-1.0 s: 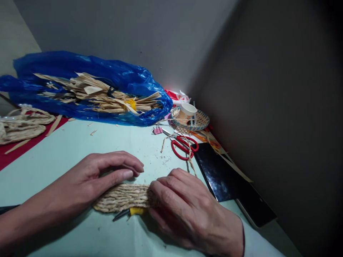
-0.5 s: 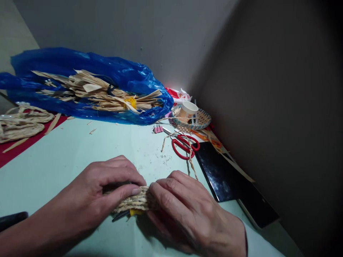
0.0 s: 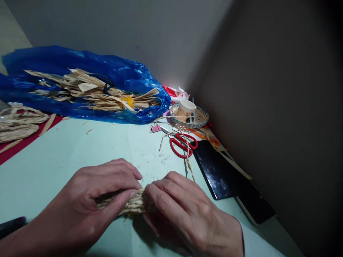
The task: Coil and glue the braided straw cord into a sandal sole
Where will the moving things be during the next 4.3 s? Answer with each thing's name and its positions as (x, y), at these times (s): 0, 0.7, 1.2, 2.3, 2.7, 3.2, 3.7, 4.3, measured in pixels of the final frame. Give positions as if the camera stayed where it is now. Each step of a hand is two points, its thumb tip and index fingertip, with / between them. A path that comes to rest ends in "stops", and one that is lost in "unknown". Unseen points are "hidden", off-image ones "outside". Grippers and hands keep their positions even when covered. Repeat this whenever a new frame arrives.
coiled braided straw sole with trailing cord: (132, 201) (136, 176) (127, 187) (137, 168) (128, 186) (128, 192) stops
left hand: (136, 187)/(142, 201) (106, 141)/(102, 145) (110, 146)/(94, 170) (105, 142)/(118, 145) (128, 177)/(128, 174) (135, 179)/(129, 177) (136, 177)/(129, 174) (138, 177)/(127, 176)
right hand: (146, 209)/(145, 199) (159, 188)/(157, 181) (157, 197)/(154, 184) (166, 186)/(166, 172) (145, 206)/(146, 174) (140, 202)/(141, 183) (141, 204)/(141, 187) (143, 203)/(138, 183)

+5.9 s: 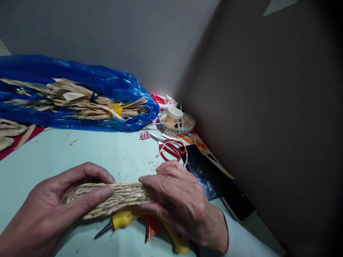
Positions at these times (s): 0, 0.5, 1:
coiled braided straw sole with trailing cord: (114, 198) (118, 213) (124, 206)
right hand: (141, 209)/(142, 188) (139, 219)/(134, 193) (158, 187)/(151, 164)

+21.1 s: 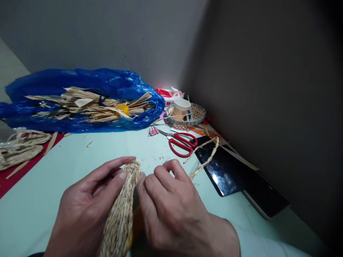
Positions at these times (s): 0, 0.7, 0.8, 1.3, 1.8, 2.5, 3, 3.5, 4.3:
coiled braided straw sole with trailing cord: (120, 213) (139, 205) (139, 206) (137, 217) (134, 219) (144, 204) (138, 207) (129, 166) (136, 162)
left hand: (131, 169)/(127, 163) (132, 166)/(129, 154) (132, 165)/(131, 156) (135, 168)/(133, 178) (140, 183)/(133, 182) (134, 164)/(130, 172) (133, 166)/(128, 170) (110, 150)/(108, 155) (102, 145)/(112, 147)
right hand: (143, 193)/(141, 209) (150, 179)/(144, 179) (150, 180)/(143, 178) (142, 189)/(141, 190) (143, 190)/(142, 196) (147, 179)/(144, 180) (151, 177)/(139, 176) (147, 169)/(146, 167) (149, 167)/(150, 164)

